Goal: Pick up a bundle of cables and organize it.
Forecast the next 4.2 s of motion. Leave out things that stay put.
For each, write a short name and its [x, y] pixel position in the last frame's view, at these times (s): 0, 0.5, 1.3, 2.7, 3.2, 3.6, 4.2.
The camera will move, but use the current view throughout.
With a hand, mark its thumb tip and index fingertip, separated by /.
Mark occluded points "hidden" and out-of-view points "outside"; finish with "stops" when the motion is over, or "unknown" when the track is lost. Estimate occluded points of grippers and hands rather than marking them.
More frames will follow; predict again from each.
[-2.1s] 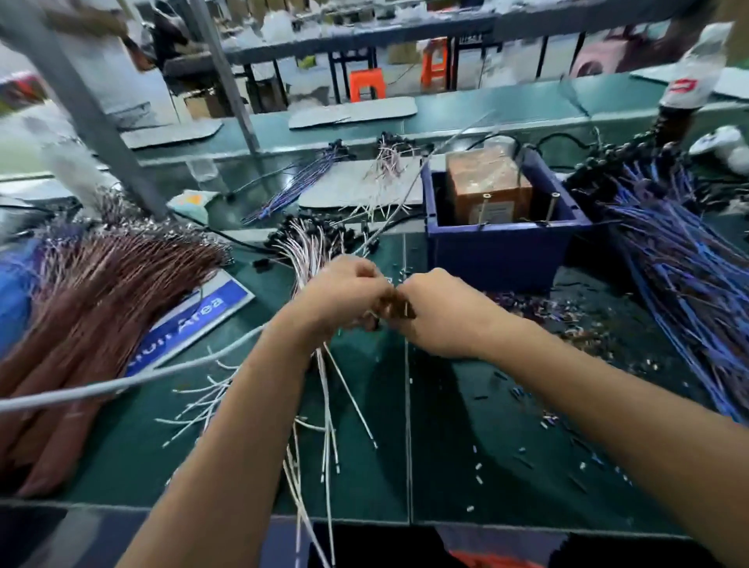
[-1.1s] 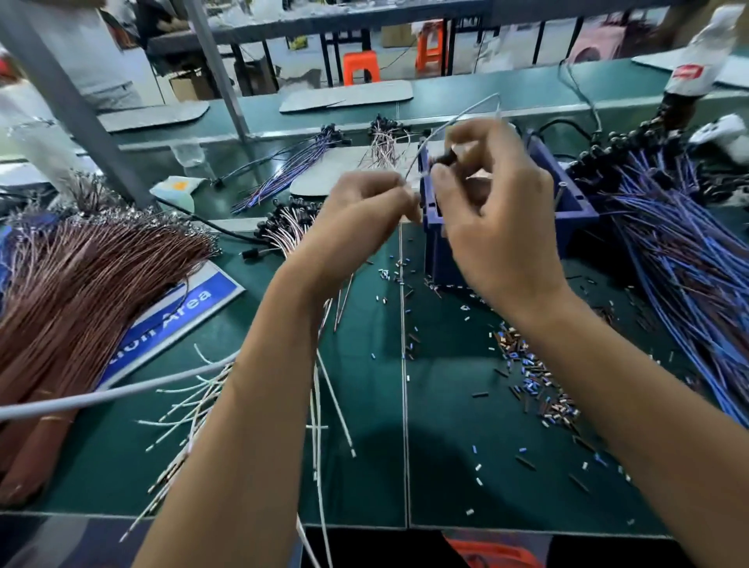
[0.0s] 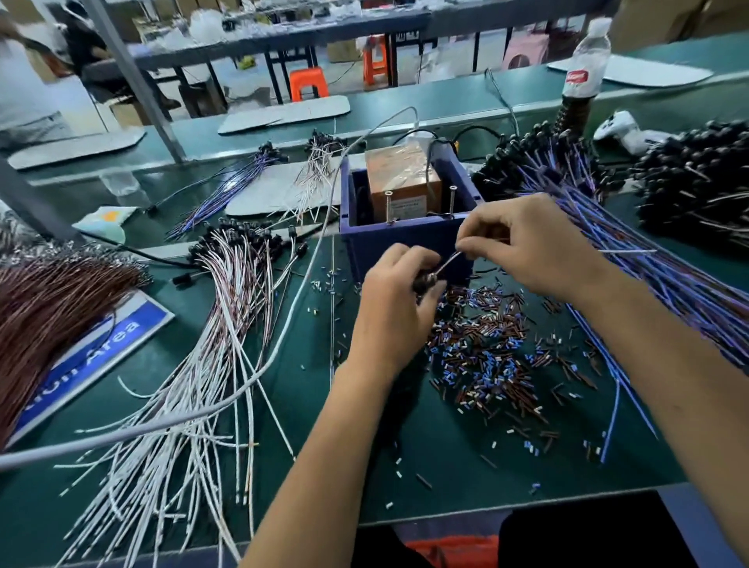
white and brown cable with small bulb: [454, 258] [456, 285] [450, 266] [424, 328] [420, 324] [419, 318] [414, 311]
left hand: [436, 285]/[434, 266] [427, 290]/[425, 301] [404, 269]/[408, 278] [398, 256]/[399, 270] [380, 259]/[395, 236] [374, 251]/[375, 248] [373, 236]/[377, 243]
right hand: [457, 246]/[458, 248] [453, 274]/[459, 282] [539, 284]/[521, 283] [487, 303]/[522, 343] [480, 248]/[492, 290] [470, 255]/[482, 298] [460, 255]/[474, 300]

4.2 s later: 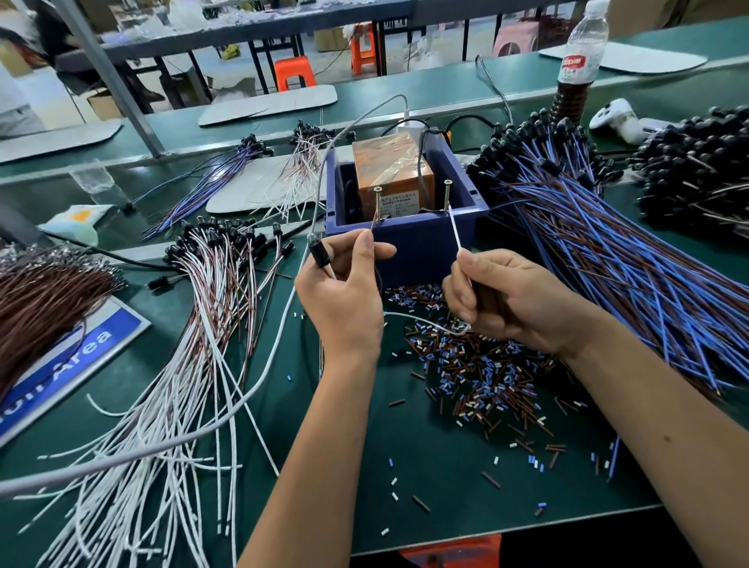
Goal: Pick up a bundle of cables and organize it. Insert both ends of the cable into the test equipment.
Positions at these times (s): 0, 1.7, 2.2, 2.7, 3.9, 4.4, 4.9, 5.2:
white and brown cable with small bulb: [407, 316] [724, 280] outside outside hidden hidden hidden hidden
left hand: [361, 235]/[367, 243] [705, 151]/[731, 175] outside outside [547, 203]/[552, 202] [257, 304]/[271, 309] [263, 254]/[261, 254] [273, 200]/[278, 201]
right hand: [457, 255]/[472, 304] outside outside outside [552, 217]/[537, 195] [296, 308]/[293, 311] [284, 297]/[288, 290] [249, 276]/[272, 271]

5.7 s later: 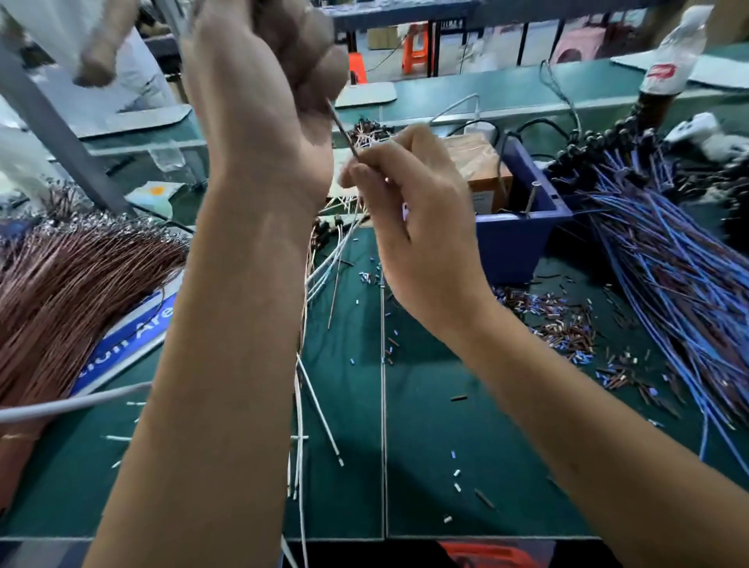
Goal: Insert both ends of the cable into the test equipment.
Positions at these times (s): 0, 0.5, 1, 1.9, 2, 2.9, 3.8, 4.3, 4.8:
white and brown cable with small bulb: [348, 141] [528, 193] [520, 282] [524, 277] [522, 285] [486, 386] [488, 358] stops
right hand: [367, 165]/[361, 181] [537, 179]/[539, 188] [516, 263]/[514, 269] [551, 256]/[547, 247] [554, 271]/[544, 249] [527, 322]/[550, 367] [552, 254]/[557, 298] [530, 264]/[544, 308] [527, 269]/[540, 313]

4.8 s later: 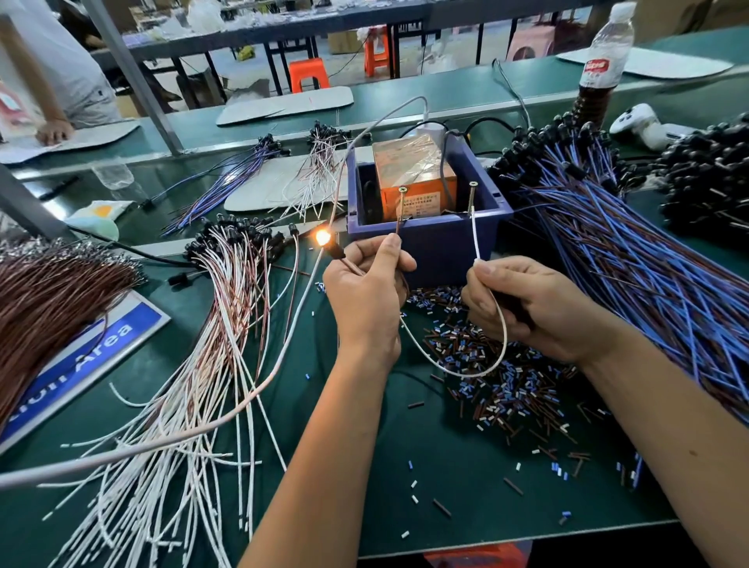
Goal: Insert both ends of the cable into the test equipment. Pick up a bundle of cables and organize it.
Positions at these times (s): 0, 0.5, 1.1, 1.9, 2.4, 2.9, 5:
white and brown cable with small bulb: [438, 365] [444, 362] [728, 321] outside outside hidden hidden
left hand: [391, 241]/[395, 251] [382, 237]/[386, 249] outside outside outside [659, 300]/[677, 301] unknown
right hand: [473, 268]/[488, 312] [475, 268]/[493, 313] outside outside outside [667, 210]/[654, 198] [300, 208]/[302, 251]

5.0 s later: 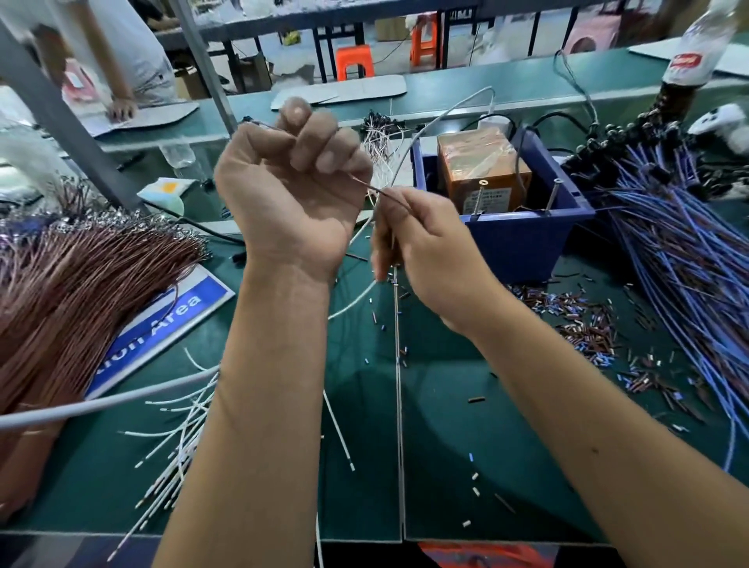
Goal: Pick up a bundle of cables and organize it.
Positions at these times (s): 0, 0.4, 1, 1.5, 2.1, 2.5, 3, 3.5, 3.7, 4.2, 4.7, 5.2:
white and brown cable with small bulb: [374, 205] [432, 191] [485, 270] [526, 271] [530, 267] [548, 258] [572, 235] [565, 313] [545, 364] [532, 382] [535, 380] [541, 383]
right hand: [382, 197]/[381, 239] [461, 195]/[468, 193] [498, 293]/[504, 309] [531, 273]/[533, 271] [538, 261]/[536, 259] [579, 226]/[577, 229] [697, 218]/[662, 212] outside/[738, 212] [639, 221]/[638, 270] [548, 310]/[567, 360] [546, 318]/[567, 368] [559, 321]/[580, 378]

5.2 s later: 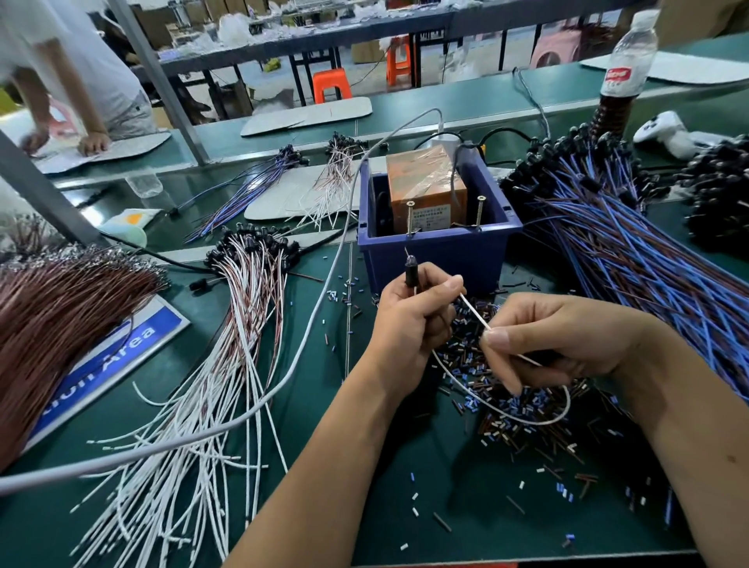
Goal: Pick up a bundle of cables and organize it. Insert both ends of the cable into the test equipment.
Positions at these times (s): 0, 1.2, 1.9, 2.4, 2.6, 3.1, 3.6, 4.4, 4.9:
white and brown cable with small bulb: [474, 396] [448, 365] [445, 367] [460, 379] [511, 357] outside outside outside hidden
left hand: [463, 283]/[443, 296] [387, 250]/[397, 261] [391, 253]/[401, 268] [404, 260]/[417, 276] [459, 235]/[480, 247] outside outside outside outside
right hand: [483, 334]/[510, 388] [485, 257]/[498, 307] [479, 267]/[495, 317] [477, 270]/[494, 320] [542, 233]/[547, 284] outside outside outside outside

